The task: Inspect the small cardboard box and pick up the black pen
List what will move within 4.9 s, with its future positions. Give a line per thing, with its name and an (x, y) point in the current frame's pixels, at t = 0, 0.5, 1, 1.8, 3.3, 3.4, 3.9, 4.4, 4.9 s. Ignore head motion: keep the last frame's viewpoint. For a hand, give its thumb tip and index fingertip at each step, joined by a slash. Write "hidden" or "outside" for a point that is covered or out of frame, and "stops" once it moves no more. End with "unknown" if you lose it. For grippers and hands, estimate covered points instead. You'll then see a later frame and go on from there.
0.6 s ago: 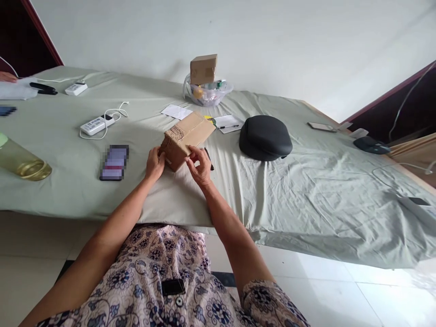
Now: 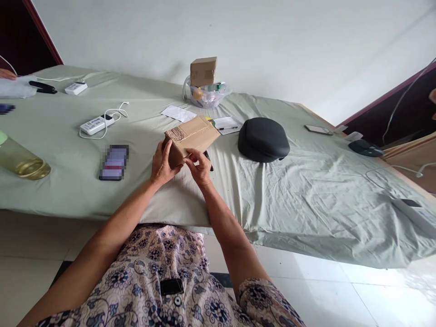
small taped cardboard box: (191, 140) (182, 143) (181, 144) (183, 143) (180, 139) (181, 139) (176, 138) (173, 135) (179, 140)
left hand: (184, 165)/(168, 141) (173, 161)/(156, 135) (168, 157)/(156, 134) (170, 154)/(161, 139) (161, 161)/(154, 151) (161, 161)/(155, 153) (171, 157)/(145, 141) (167, 154)/(145, 140) (153, 145)/(154, 147)
right hand: (185, 155)/(187, 150) (208, 161)/(203, 158) (213, 149)/(220, 142) (183, 149)/(195, 144) (197, 161)/(199, 159) (194, 161)/(198, 159) (178, 156)/(198, 149) (188, 152)/(195, 147) (203, 148)/(203, 146)

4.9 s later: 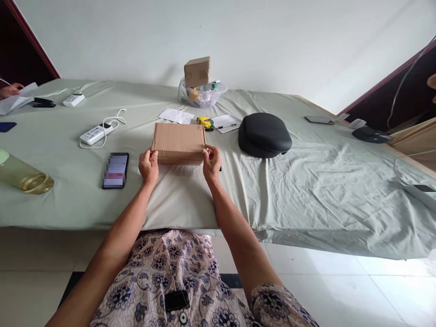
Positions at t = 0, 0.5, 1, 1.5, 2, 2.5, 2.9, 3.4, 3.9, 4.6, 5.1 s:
small taped cardboard box: (178, 144) (178, 144) (177, 144) (177, 141) (175, 142) (173, 140) (175, 138) (196, 144) (188, 146) stops
left hand: (154, 151)/(154, 153) (152, 155)/(152, 154) (154, 158)/(154, 156) (161, 156)/(149, 144) (174, 159)/(146, 144) (170, 156)/(143, 143) (165, 154)/(146, 147) (172, 160)/(171, 151) (169, 157)/(164, 143) (180, 142)/(178, 143) (178, 149)/(171, 135)
right hand: (204, 149)/(203, 148) (199, 156)/(201, 153) (195, 162)/(199, 160) (196, 154)/(202, 155) (182, 155)/(201, 149) (194, 152)/(199, 151) (198, 152)/(198, 151) (220, 152)/(218, 148) (197, 150)/(202, 144) (208, 146)/(202, 141) (198, 152)/(191, 147)

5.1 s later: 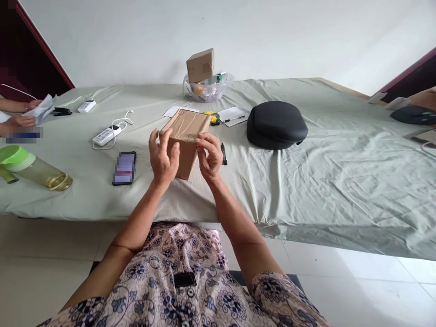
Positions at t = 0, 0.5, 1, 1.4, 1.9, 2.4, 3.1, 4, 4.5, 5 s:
small taped cardboard box: (187, 141) (189, 135) (195, 140) (191, 142) (170, 139) (170, 136) (169, 141) (174, 141) (174, 136) (176, 137)
left hand: (178, 144)/(172, 131) (201, 160)/(182, 142) (197, 171)/(180, 148) (188, 170)/(172, 147) (159, 160)/(145, 143) (148, 150)/(141, 149) (153, 150)/(147, 153) (150, 139)/(147, 144) (149, 134)/(153, 138) (161, 153)/(155, 151)
right hand: (199, 146)/(193, 141) (203, 142)/(209, 128) (233, 133)/(224, 137) (225, 132)/(217, 139) (206, 136)/(203, 145) (199, 141)/(199, 134) (190, 151)/(190, 139) (199, 145)/(200, 128) (198, 145)/(197, 134) (198, 156)/(199, 155)

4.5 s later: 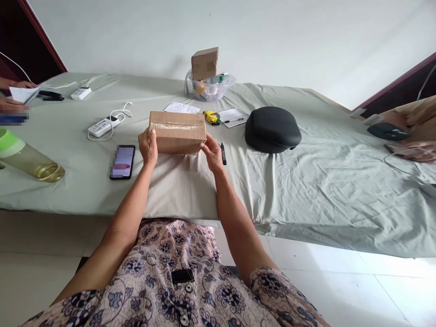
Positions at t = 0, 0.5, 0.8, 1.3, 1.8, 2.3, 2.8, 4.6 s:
small taped cardboard box: (177, 132) (177, 133) (179, 133) (182, 129) (180, 141) (182, 140) (181, 140) (179, 134)
left hand: (151, 128)/(155, 133) (160, 149)/(155, 146) (159, 152)/(155, 145) (161, 142)/(154, 136) (165, 142)/(155, 134) (175, 145)/(154, 135) (153, 140)/(154, 135) (169, 151)/(154, 139)
right hand: (201, 143)/(199, 132) (198, 154)/(199, 154) (197, 154)/(200, 153) (204, 142)/(206, 145) (201, 142)/(203, 143) (192, 143)/(204, 142) (207, 139)/(206, 140) (189, 152)/(198, 144)

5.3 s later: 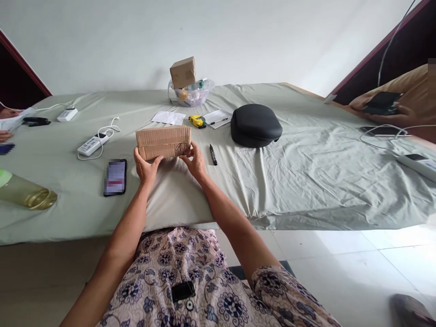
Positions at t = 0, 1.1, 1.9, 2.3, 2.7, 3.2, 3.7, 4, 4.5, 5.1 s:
small taped cardboard box: (163, 143) (162, 142) (163, 147) (163, 143) (164, 145) (164, 146) (161, 144) (162, 144) (174, 146) (174, 142)
left hand: (161, 157)/(136, 147) (139, 152)/(135, 145) (145, 152)/(133, 146) unknown
right hand: (178, 156)/(186, 142) (179, 158)/(186, 146) (181, 154)/(182, 153) (163, 167)/(166, 165) (171, 160)/(177, 154) (184, 151)/(184, 145) (184, 152)/(180, 147) (185, 155)/(181, 144) (171, 164)/(174, 154) (173, 159)/(171, 155)

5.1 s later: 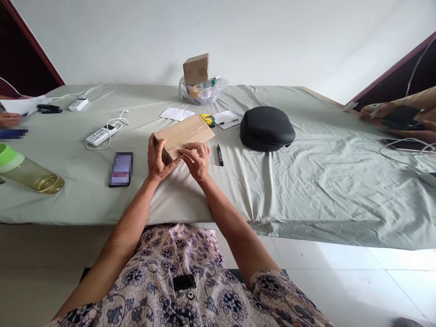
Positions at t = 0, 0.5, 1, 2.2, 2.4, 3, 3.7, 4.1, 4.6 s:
small taped cardboard box: (183, 138) (182, 148) (172, 146) (173, 133) (174, 134) (177, 139) (182, 136) (176, 140) (177, 138)
left hand: (182, 161)/(165, 139) (166, 157)/(159, 137) (141, 145)/(141, 134) (171, 156)/(156, 132) unknown
right hand: (179, 155)/(178, 151) (209, 142)/(208, 136) (202, 142)/(197, 138) (175, 162)/(189, 141) (177, 159)/(189, 143) (193, 149)/(191, 149) (192, 150)/(201, 141) (187, 153)/(185, 145) (189, 150)/(189, 140)

